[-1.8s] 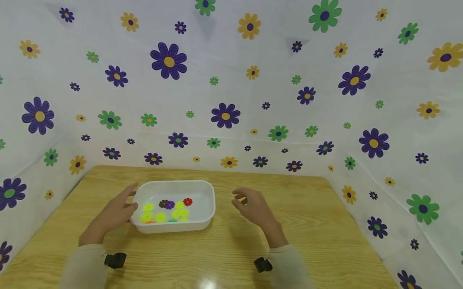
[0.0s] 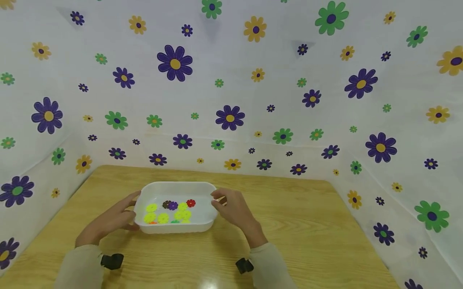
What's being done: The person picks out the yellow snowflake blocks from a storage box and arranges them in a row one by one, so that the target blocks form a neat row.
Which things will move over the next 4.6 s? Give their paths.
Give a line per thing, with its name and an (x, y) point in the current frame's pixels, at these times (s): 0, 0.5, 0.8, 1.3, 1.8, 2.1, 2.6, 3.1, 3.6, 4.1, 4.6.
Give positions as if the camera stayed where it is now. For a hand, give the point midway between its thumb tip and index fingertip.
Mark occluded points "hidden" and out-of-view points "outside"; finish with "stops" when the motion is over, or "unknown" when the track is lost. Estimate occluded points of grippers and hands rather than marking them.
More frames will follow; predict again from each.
yellow snowflake block: (182, 207) (182, 207) (182, 207) (182, 207) (182, 207) (182, 207) (182, 207) (180, 207) (184, 207) (189, 200) (198, 200)
right hand: (213, 198) (193, 204) (189, 205) (186, 203) (183, 199) (181, 199) (180, 202) (181, 203) (185, 202) (190, 195) (199, 194)

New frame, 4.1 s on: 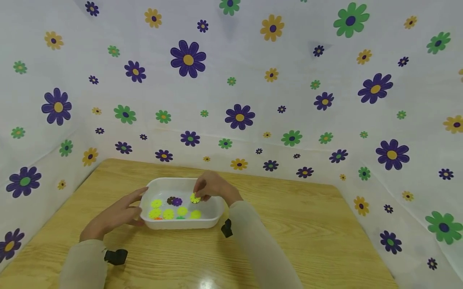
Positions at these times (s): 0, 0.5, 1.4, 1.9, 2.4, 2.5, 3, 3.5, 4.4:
yellow snowflake block: (195, 198) (204, 198) (236, 202) (256, 207) (266, 211) (268, 212) (271, 214) (267, 216) (244, 215)
right hand: (197, 193) (206, 193) (238, 197) (259, 201) (269, 207) (270, 207) (274, 209) (270, 212) (248, 210)

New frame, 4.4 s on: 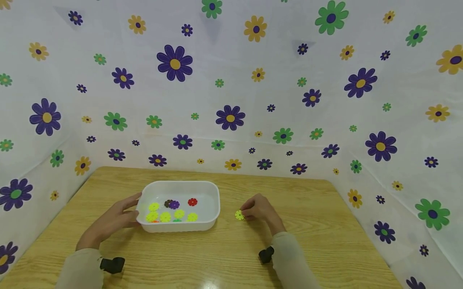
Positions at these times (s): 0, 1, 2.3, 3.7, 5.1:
yellow snowflake block: (192, 217) (192, 217) (192, 217) (189, 208) (236, 212)
right hand: (243, 210) (242, 207) (196, 209) (194, 204) (239, 206)

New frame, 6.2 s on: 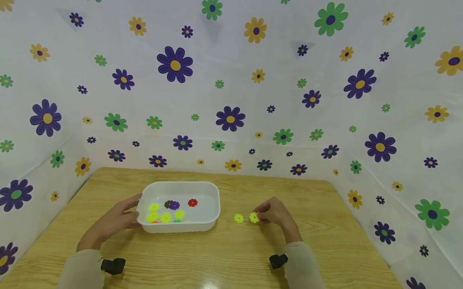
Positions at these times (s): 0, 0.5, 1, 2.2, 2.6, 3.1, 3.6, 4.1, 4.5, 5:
right hand: (257, 212) (261, 214) (262, 214) (254, 213) (252, 207) (226, 194) (194, 204) (182, 210) stops

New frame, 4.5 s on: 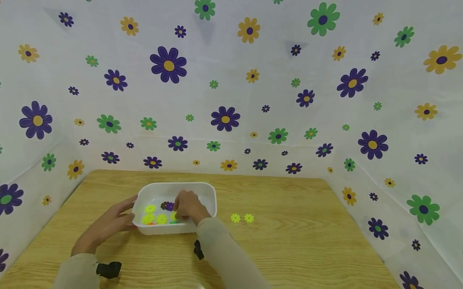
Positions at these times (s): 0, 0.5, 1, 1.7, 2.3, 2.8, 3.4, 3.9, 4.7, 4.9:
yellow snowflake block: (175, 216) (175, 216) (175, 209) (203, 204) (226, 208) (244, 211) (257, 215) stops
right hand: (179, 212) (181, 212) (181, 203) (207, 198) (229, 201) (247, 206) (260, 209) (263, 211) stops

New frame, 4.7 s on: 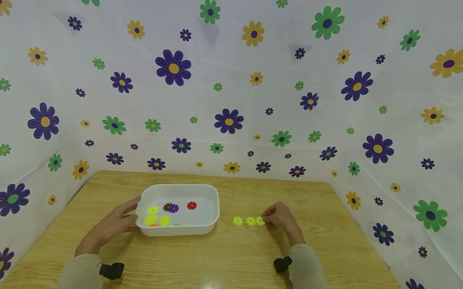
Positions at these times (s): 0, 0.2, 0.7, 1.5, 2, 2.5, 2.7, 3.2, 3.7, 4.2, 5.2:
right hand: (263, 215) (264, 216) (264, 215) (263, 216) (254, 206) (211, 204) (195, 209) (174, 216) (168, 216) (169, 219) (171, 213)

